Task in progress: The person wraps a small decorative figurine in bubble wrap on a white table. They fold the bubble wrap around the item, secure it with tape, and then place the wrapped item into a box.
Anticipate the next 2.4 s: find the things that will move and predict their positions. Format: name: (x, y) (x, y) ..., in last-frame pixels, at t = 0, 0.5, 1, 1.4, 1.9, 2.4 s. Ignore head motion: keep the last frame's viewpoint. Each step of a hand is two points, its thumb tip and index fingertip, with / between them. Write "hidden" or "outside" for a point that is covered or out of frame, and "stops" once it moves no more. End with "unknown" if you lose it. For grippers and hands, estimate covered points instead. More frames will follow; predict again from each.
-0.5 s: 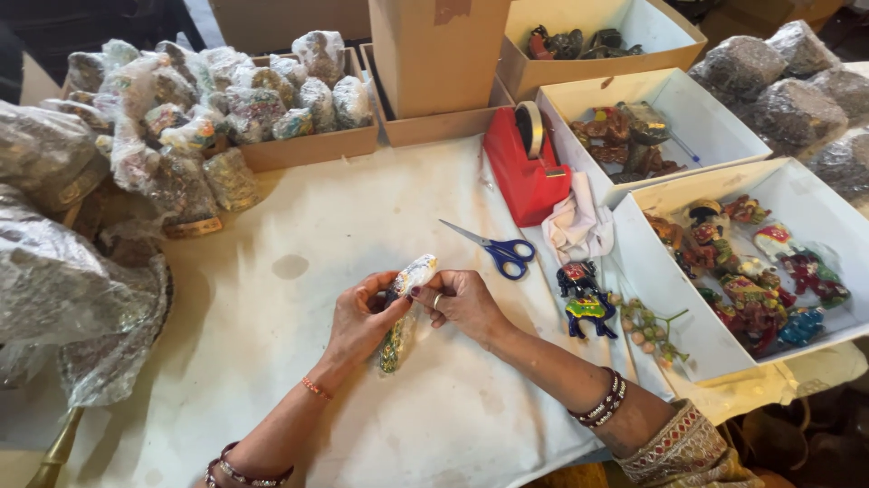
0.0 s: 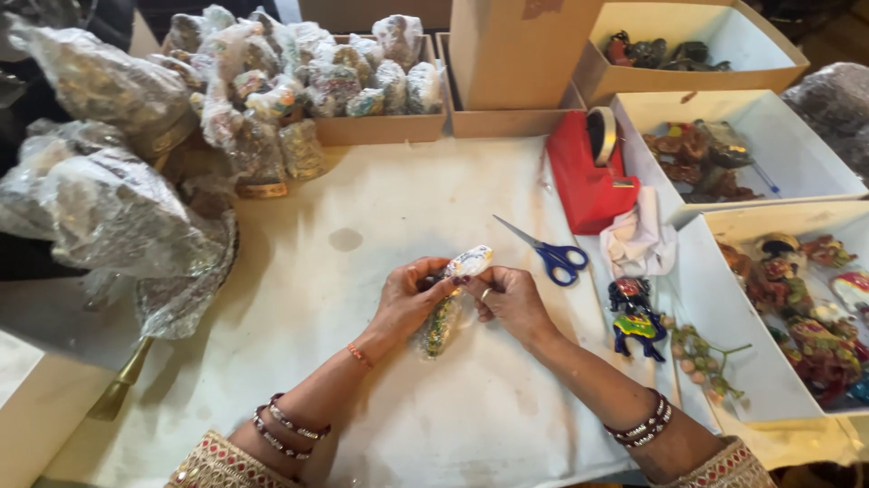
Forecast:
left hand: (456, 282)/(455, 267) (455, 279)/(461, 269) (458, 277)/(464, 268) (453, 276)/(459, 266) (449, 274)/(456, 266) (437, 262)/(449, 257)
right hand: (466, 281)/(471, 294) (467, 282)/(468, 270) (467, 276)/(473, 268) (468, 280)/(466, 268) (469, 284)/(462, 269) (477, 273)/(472, 252)

